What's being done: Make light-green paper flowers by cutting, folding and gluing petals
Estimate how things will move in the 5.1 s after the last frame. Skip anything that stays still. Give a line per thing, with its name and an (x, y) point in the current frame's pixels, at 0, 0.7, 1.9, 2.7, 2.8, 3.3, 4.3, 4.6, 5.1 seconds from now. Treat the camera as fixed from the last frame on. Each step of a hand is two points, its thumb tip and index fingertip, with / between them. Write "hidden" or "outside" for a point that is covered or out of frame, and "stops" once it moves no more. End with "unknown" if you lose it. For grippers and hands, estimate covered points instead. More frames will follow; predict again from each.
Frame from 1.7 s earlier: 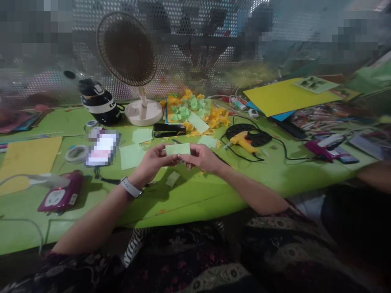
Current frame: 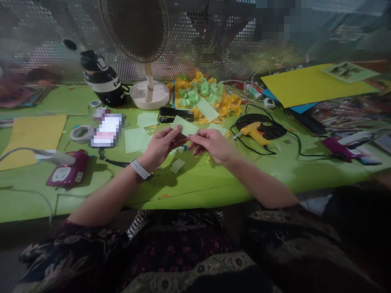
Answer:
light-green paper piece: (185, 127) (183, 138) (184, 139) (183, 140) (183, 139) (187, 140) (186, 142) (186, 145) (181, 140)
left hand: (183, 128)/(180, 135) (183, 134)/(177, 140) (192, 147)/(193, 146) (189, 143)/(192, 145) (189, 143)/(192, 144) (192, 144)/(188, 152) (191, 149)/(186, 156) (186, 149)/(181, 156) (183, 146)/(177, 150)
right hand: (184, 137)/(190, 143) (189, 145)/(181, 146) (185, 141)/(191, 139) (183, 139)/(191, 135) (184, 138)/(192, 133) (184, 135)/(194, 138) (184, 142)/(193, 148) (183, 147)/(193, 153) (178, 142)/(189, 147)

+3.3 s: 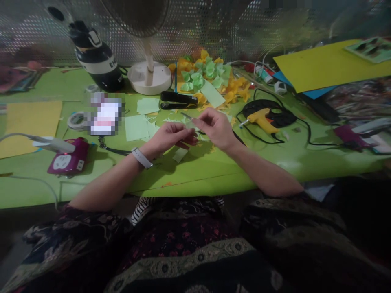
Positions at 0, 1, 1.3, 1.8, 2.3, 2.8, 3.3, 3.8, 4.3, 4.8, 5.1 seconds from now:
light-green paper piece: (191, 125) (191, 127) (190, 131) (185, 125) (169, 110) (171, 112) (171, 110) (165, 104) stops
black-handled scissors: (188, 117) (188, 117) (188, 117) (188, 117) (188, 117) (193, 122) (195, 118) (190, 109) (185, 119) (183, 119) (182, 118)
left hand: (197, 130)/(192, 139) (196, 134)/(189, 143) (190, 135)/(185, 142) (187, 132)/(180, 136) (171, 110)/(166, 114) (174, 116)/(165, 116) (175, 115)/(167, 117) (170, 108)/(164, 111) (171, 108)/(164, 114) (171, 108)/(165, 114) (170, 108)/(167, 111)
right hand: (188, 120)/(199, 124) (188, 127)/(198, 135) (187, 132)/(198, 139) (181, 127)/(193, 134) (197, 109)/(200, 114) (202, 131)/(207, 128) (207, 129)/(209, 127) (190, 121)/(201, 120) (182, 129)/(193, 129) stops

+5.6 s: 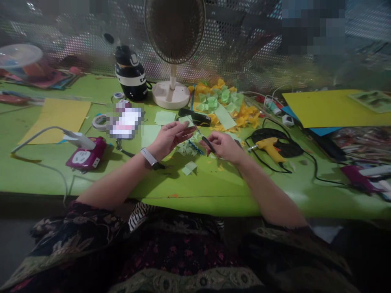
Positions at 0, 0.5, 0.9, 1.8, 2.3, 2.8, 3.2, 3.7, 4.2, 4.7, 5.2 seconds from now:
light-green paper piece: (186, 121) (186, 122) (188, 123) (188, 127) (189, 128) (189, 128) (191, 128) (190, 128) (190, 129) (187, 125) (189, 134)
black-handled scissors: (202, 136) (200, 136) (203, 136) (205, 138) (205, 139) (205, 139) (204, 138) (205, 138) (205, 138) (211, 135) (208, 140)
left hand: (189, 123)/(183, 128) (187, 122)/(183, 127) (189, 123)/(184, 129) (188, 123)/(186, 127) (189, 123)/(186, 127) (188, 123)/(186, 126) (190, 123)/(187, 128) (189, 123)/(186, 127) (189, 124)/(187, 127) (186, 119)/(184, 123) (187, 130)/(189, 123)
right hand: (196, 143)/(206, 146) (195, 144)/(207, 146) (195, 145)/(207, 145) (195, 144)/(206, 147) (195, 145)/(207, 147) (195, 143)/(207, 146) (196, 142)/(206, 146) (196, 142)/(207, 147) (197, 143)/(207, 147) (201, 142)/(213, 144) (209, 144)/(213, 143)

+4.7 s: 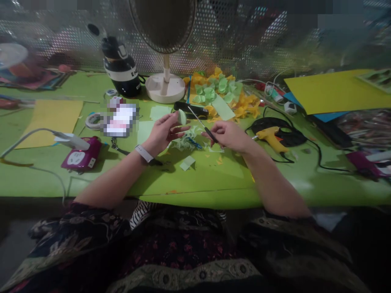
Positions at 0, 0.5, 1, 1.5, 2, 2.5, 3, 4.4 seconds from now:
light-green paper piece: (182, 118) (185, 127) (182, 126) (182, 123) (187, 125) (191, 127) (190, 128) (182, 123)
black-handled scissors: (203, 126) (204, 132) (206, 133) (207, 124) (199, 123) (202, 120) (203, 116) (199, 130)
left hand: (180, 112)/(179, 116) (183, 123)/(185, 116) (189, 127)/(188, 112) (189, 125)/(179, 105) (192, 129)/(188, 117) (193, 131)/(190, 122) (193, 130)/(190, 124) (184, 118)/(179, 117)
right hand: (198, 135)/(211, 136) (207, 137)/(211, 136) (209, 137)/(214, 134) (207, 133)/(214, 132) (194, 131)/(204, 111) (199, 129)/(216, 99) (197, 128)/(215, 97) (193, 140)/(198, 133)

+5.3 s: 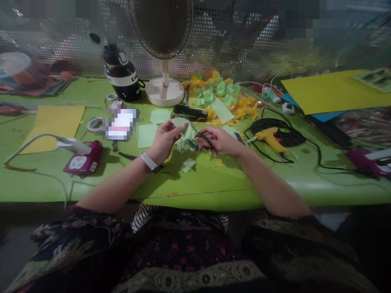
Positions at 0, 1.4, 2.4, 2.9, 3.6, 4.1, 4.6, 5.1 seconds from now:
light-green paper piece: (181, 123) (182, 122) (186, 130) (187, 137) hidden hidden hidden hidden
black-handled scissors: (198, 133) (201, 133) (210, 139) (202, 148) stops
light-green paper piece: (230, 131) (230, 131) (230, 131) (230, 131) (229, 127) (199, 135) (198, 135) (201, 137)
left hand: (188, 123)/(178, 125) (187, 124)/(176, 126) (191, 132)/(184, 126) (192, 135)/(185, 132) (185, 134)/(184, 129) (199, 131)/(193, 134) (201, 134)/(195, 137) (203, 134)/(199, 135)
right hand: (193, 142)/(197, 137) (193, 142)/(196, 138) (207, 142)/(206, 135) (226, 129)/(234, 127) (227, 119)/(231, 118) (202, 130)/(197, 118) (198, 139)/(198, 141) (199, 130)/(203, 133)

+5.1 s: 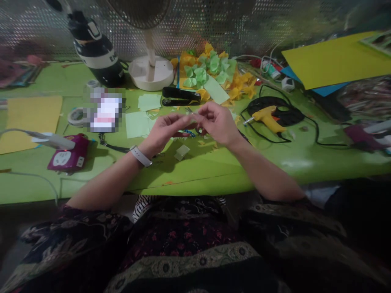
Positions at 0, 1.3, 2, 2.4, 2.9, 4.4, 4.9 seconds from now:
left hand: (194, 117)/(190, 120) (194, 126)/(191, 123) (193, 127)/(191, 124) (191, 126)/(190, 123) (191, 123)/(189, 125) (182, 120)/(180, 122) (186, 115)/(179, 121)
right hand: (188, 113)/(195, 117) (185, 116)/(196, 119) (186, 117)/(195, 121) (185, 117)/(197, 122) (186, 119)/(196, 122) (187, 113)/(199, 123) (184, 123)/(193, 127)

